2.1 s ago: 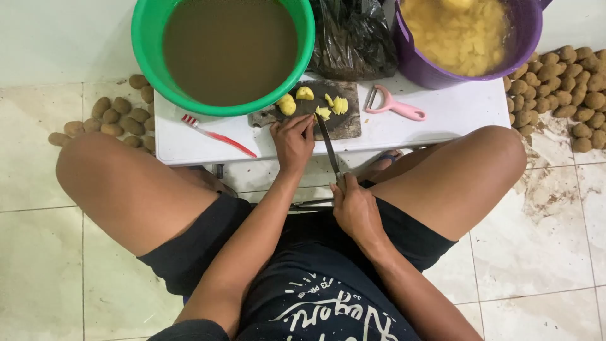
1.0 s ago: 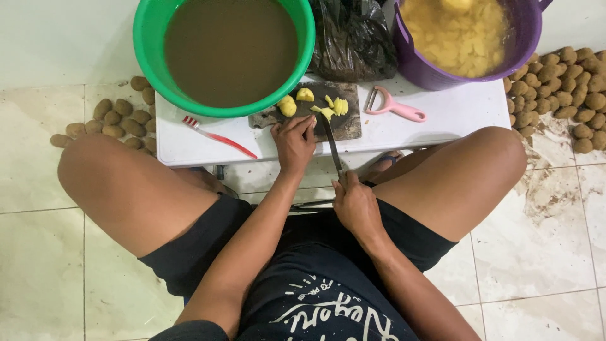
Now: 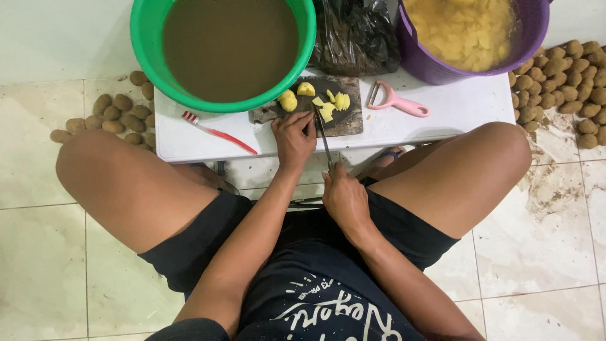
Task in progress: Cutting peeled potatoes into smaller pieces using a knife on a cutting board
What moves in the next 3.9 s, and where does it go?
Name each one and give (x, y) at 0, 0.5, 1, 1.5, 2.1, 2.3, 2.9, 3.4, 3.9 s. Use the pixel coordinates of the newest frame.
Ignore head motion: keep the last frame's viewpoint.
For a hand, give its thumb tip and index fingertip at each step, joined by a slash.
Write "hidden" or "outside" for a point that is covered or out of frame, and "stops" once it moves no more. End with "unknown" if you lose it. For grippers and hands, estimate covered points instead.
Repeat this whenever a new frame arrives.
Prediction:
right hand: (327, 175)/(338, 167) (336, 188)/(348, 180) (330, 185)/(343, 177) (327, 178)/(339, 169) (328, 184)/(340, 174) (333, 186)/(345, 177) (331, 183)/(344, 174) (326, 177)/(339, 169) (333, 173)/(347, 167)

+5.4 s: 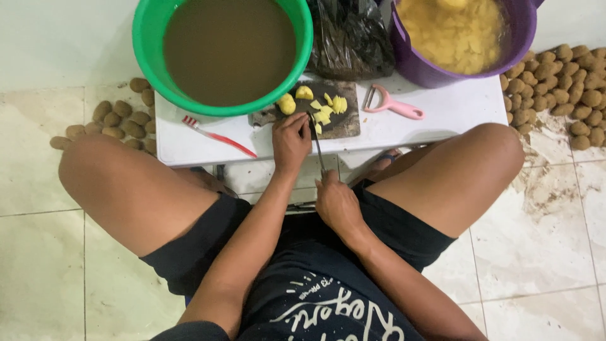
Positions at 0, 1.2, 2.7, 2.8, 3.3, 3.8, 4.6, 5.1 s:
kitchen knife: (319, 153) (325, 152) (324, 156) (328, 156) (350, 152) (364, 146) (333, 148) (339, 145)
left hand: (306, 123)/(308, 118) (307, 123)/(308, 118) (309, 121)/(310, 117) (312, 122)/(312, 117) (344, 128)/(319, 103) (314, 114)/(313, 103) (289, 115)/(296, 107) (295, 118)/(301, 110)
right hand: (319, 182)/(328, 186) (327, 181)/(337, 174) (324, 185)/(336, 178) (329, 184)/(340, 177) (363, 183)/(362, 157) (375, 184)/(382, 160) (345, 181)/(353, 164) (344, 173)/(354, 160)

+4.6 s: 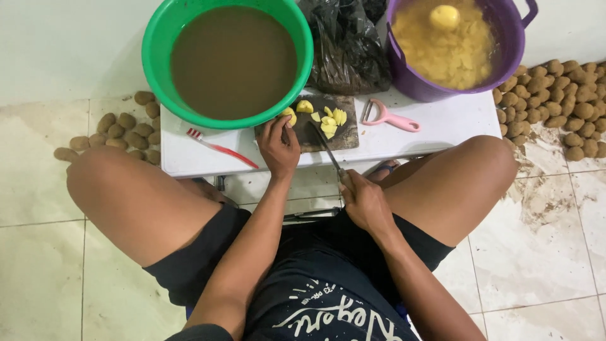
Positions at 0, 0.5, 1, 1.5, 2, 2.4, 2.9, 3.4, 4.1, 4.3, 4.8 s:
peeled potato chunk: (304, 107) (304, 107) (301, 107) (306, 115) (316, 121) (316, 120) (312, 125) stops
left hand: (287, 123)/(294, 116) (293, 126)/(298, 118) (316, 127)/(306, 107) (305, 127)/(301, 106) (301, 124)/(308, 108) (312, 123)/(315, 113) (311, 136)/(310, 119) (310, 133)/(308, 128) (310, 130)/(310, 124) stops
right hand: (342, 186)/(350, 170) (341, 179)/(351, 166) (344, 175)/(352, 163) (344, 174)/(352, 163) (345, 175)/(352, 164) (343, 177)/(351, 166) (345, 182)/(353, 172) (343, 181)/(351, 170) (338, 185)/(347, 173) (339, 186)/(347, 174) (329, 190)/(341, 177)

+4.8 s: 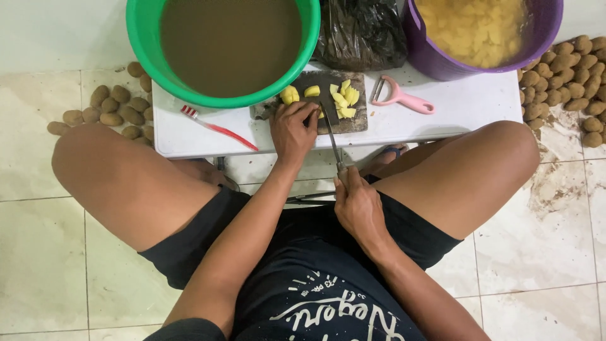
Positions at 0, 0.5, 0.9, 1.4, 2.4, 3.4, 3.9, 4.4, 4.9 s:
right hand: (334, 179)/(348, 166) (331, 184)/(344, 168) (343, 188)/(353, 171) (352, 184)/(356, 160) (346, 178)/(356, 166) (331, 166)/(342, 151) (336, 186)/(348, 170) (343, 182)/(355, 167) (338, 180)/(348, 164)

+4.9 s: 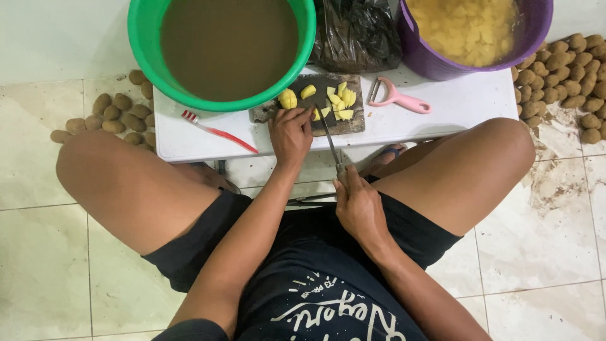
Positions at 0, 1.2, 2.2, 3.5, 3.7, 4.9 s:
kitchen knife: (332, 148) (340, 161) (332, 140) stops
right hand: (336, 180)/(346, 165) (344, 195)/(357, 179) (336, 176)/(346, 164) (333, 177)/(343, 161) (333, 178)/(345, 161) (331, 170)/(343, 154)

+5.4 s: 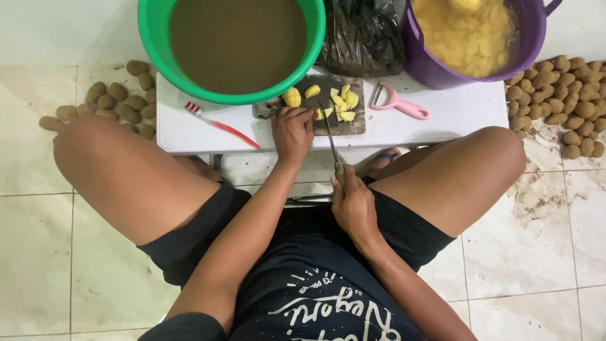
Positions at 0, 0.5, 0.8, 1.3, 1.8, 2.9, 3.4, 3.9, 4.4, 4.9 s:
kitchen knife: (332, 145) (329, 147) (329, 149) (332, 155) (335, 149) (328, 143) (330, 148) (354, 151) (360, 151) (342, 148)
left hand: (313, 115)/(317, 110) (309, 115)/(315, 110) (313, 114)/(317, 108) (316, 114)/(319, 109) (315, 119)/(317, 112) (313, 115)/(316, 109) (314, 116)/(317, 111) (346, 135)/(341, 133) (349, 127)/(341, 115) (314, 119)/(313, 112)
right hand: (334, 179)/(344, 162) (329, 178)/(341, 161) (329, 177)/(342, 160) (330, 188)/(344, 174) (337, 179)/(346, 163) (329, 171)/(340, 156) (330, 177)/(343, 163) (362, 179)/(365, 156) (373, 191)/(375, 168) (349, 182)/(356, 163)

